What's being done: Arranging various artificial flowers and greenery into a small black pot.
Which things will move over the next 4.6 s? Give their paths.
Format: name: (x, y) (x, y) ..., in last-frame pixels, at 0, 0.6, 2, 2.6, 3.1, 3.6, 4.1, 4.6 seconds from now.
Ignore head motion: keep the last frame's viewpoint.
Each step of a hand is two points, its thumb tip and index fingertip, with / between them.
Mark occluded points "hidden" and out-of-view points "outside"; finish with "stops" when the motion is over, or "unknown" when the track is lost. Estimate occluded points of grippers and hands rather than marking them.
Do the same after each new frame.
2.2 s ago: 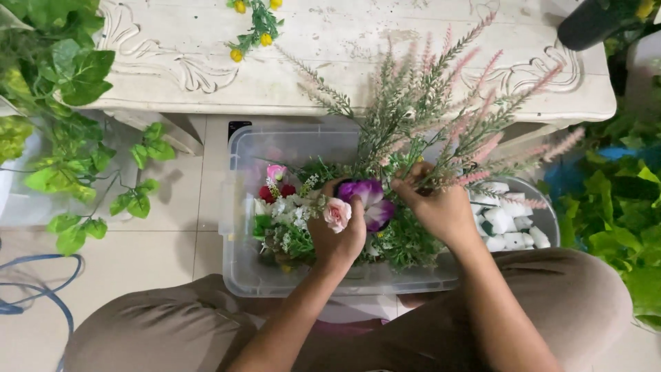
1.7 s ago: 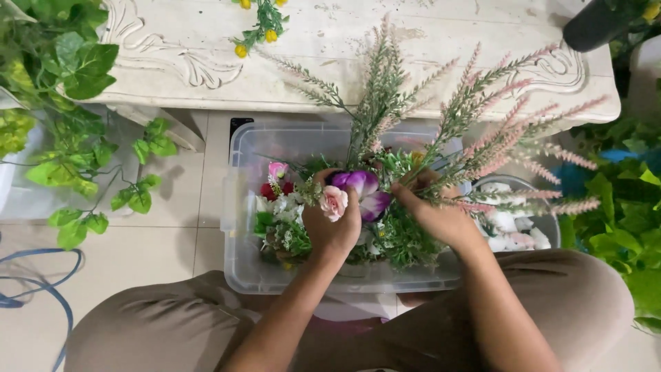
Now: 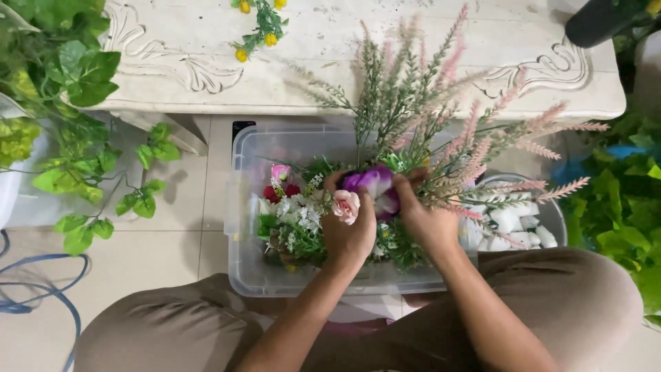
small black pot with purple flower and pink rose: (368, 194) (373, 187) (387, 207) (392, 211) (397, 210) (396, 208) (390, 208) (394, 220)
bunch of pink-tipped green sprigs: (434, 129) (405, 109) (395, 115) (394, 111) (392, 117) (396, 121) (398, 107) (416, 114)
left hand: (363, 188)/(354, 181) (377, 189)/(352, 171) (366, 160)/(376, 154) (368, 177)/(368, 162) (369, 170)/(366, 176) (363, 183)/(359, 175) (378, 176)/(377, 165) (387, 184)/(387, 192)
right hand: (389, 179)/(400, 192) (394, 167)/(386, 175) (411, 171)/(405, 187) (414, 168)/(405, 182) (427, 166)/(417, 177) (425, 166)/(417, 181) (418, 166)/(406, 176) (405, 174)/(419, 167)

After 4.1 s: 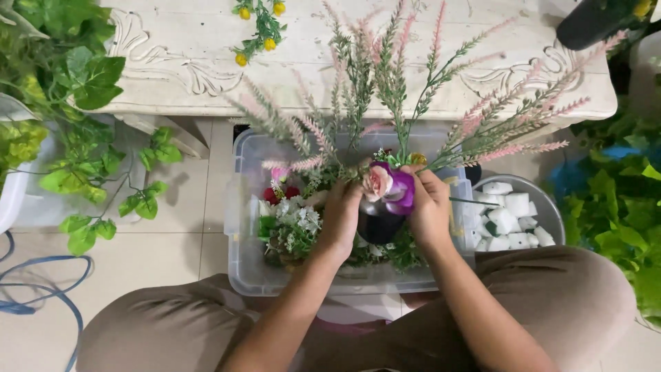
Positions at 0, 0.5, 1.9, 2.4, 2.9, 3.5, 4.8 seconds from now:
small black pot with purple flower and pink rose: (382, 210) (386, 222) (389, 238) (389, 238) (385, 223) (382, 222) (380, 223)
bunch of pink-tipped green sprigs: (387, 112) (405, 118) (394, 138) (392, 130) (380, 132) (383, 131) (380, 119)
left hand: (370, 179)/(370, 168) (379, 186)/(379, 194) (384, 222)/(395, 215) (395, 209)/(397, 206) (387, 194)/(389, 168) (371, 193)/(379, 180) (378, 195)/(381, 191)
right hand: (409, 168)/(398, 179) (396, 177)/(410, 169) (395, 177)/(410, 178) (392, 179)/(403, 171) (414, 165)/(422, 180) (417, 166)/(424, 174) (420, 164)/(429, 166)

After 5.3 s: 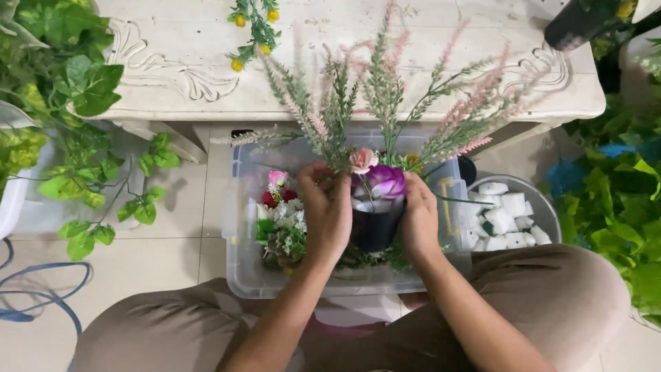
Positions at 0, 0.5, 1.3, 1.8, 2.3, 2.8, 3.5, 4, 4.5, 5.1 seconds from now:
small black pot with purple flower and pink rose: (376, 214) (379, 194) (363, 195) (368, 211) (371, 215) (371, 210) (370, 201) (366, 199) stops
bunch of pink-tipped green sprigs: (384, 109) (400, 93) (363, 96) (367, 107) (369, 114) (372, 110) (367, 112) (363, 108) (352, 109) (358, 109)
left hand: (348, 172)/(329, 165) (396, 201)/(372, 175) (366, 194)/(362, 188) (358, 180)/(367, 195) (382, 186)/(375, 187) (372, 183)/(371, 185) (366, 191)/(365, 193) (355, 182)/(358, 187) stops
right hand: (409, 176)/(390, 183) (410, 165)/(409, 162) (364, 195)/(367, 171) (379, 187)/(378, 169) (372, 194)/(376, 182) (387, 183)/(387, 188) (397, 185)/(404, 165) (409, 176)/(394, 182) (421, 176)/(413, 200) (435, 198)/(434, 182)

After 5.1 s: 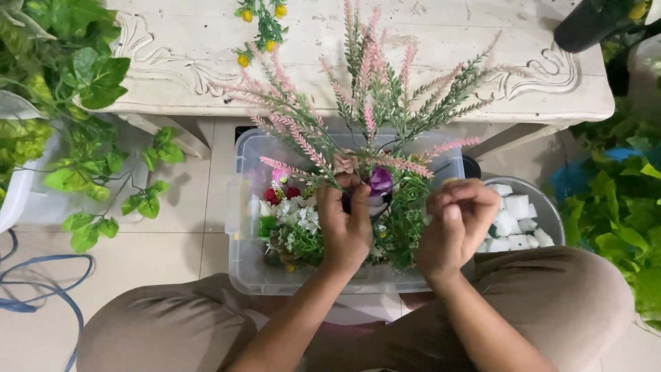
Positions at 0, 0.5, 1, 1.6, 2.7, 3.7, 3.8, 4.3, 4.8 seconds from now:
small black pot with purple flower and pink rose: (371, 196) (375, 199) (365, 195) (366, 193) (368, 194) (382, 185) (383, 186) (379, 203) (385, 211)
bunch of pink-tipped green sprigs: (367, 109) (379, 113) (362, 107) (360, 109) (356, 112) (438, 77) (453, 86) (434, 112) (399, 122)
left hand: (363, 185)/(361, 187) (379, 192)/(376, 201) (369, 181)/(364, 185) (372, 181)/(365, 188) (377, 184)/(371, 191) (376, 194)/(370, 154) (372, 179)/(346, 143) (377, 170)/(352, 155) (358, 170)/(365, 178)
right hand: (443, 200)/(442, 185) (407, 186)/(396, 185) (399, 193)/(402, 211) (406, 193)/(404, 172) (426, 183)/(431, 179) (390, 196)/(395, 160) (400, 199)/(403, 160) (407, 211)/(394, 162) (414, 168)/(403, 182)

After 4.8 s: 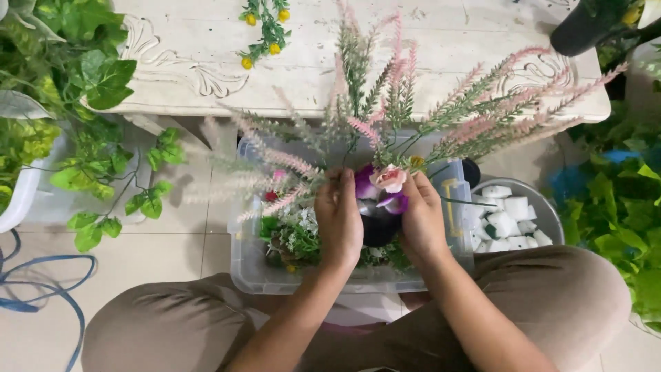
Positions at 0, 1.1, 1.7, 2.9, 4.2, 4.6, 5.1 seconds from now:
small black pot with purple flower and pink rose: (380, 210) (382, 213) (383, 211) (365, 198) (352, 207) (371, 247) (380, 254)
bunch of pink-tipped green sprigs: (393, 122) (393, 123) (393, 120) (385, 91) (355, 121) (390, 141) (419, 121)
left hand: (352, 170)/(360, 178) (343, 170)/(361, 177) (356, 176)/(359, 173) (357, 179)/(337, 149) (339, 192)/(339, 178) (367, 224)/(375, 221) (374, 240)/(385, 225)
right hand: (408, 167)/(397, 182) (414, 166)/(407, 175) (410, 162)/(396, 156) (406, 177)/(390, 162) (382, 188)/(382, 211) (373, 193)/(375, 203) (404, 161)/(405, 177)

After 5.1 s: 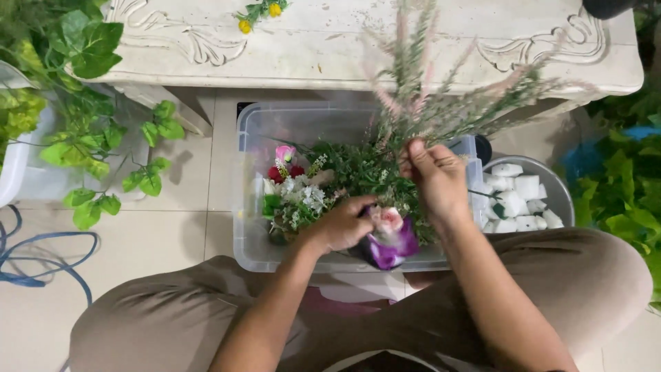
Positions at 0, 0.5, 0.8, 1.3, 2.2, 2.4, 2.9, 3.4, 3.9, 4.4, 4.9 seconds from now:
small black pot with purple flower and pink rose: (386, 240) (334, 176) (346, 173) (377, 174) (374, 186) (374, 190) (377, 183) (348, 158) (315, 144) (305, 140) (305, 137)
bunch of pink-tipped green sprigs: (434, 98) (395, 138) stops
left hand: (381, 226)/(392, 210) (308, 159)/(324, 138) (332, 176)/(340, 138) (358, 180)/(354, 133) (375, 169)/(373, 149) (369, 176)/(371, 153) (374, 166)/(371, 145) (379, 184)/(352, 143) (341, 168)/(306, 132) (330, 162)/(294, 128) (332, 161)/(299, 125)
right hand: (416, 142)/(415, 160) (388, 191)/(406, 198) (397, 180)/(390, 146) (407, 174)/(385, 138) (382, 168)/(377, 151) (379, 181)/(372, 156) (387, 165)/(380, 160) (396, 147)/(376, 158) (335, 237)/(340, 211) (366, 185)/(376, 172) (359, 176)/(347, 167)

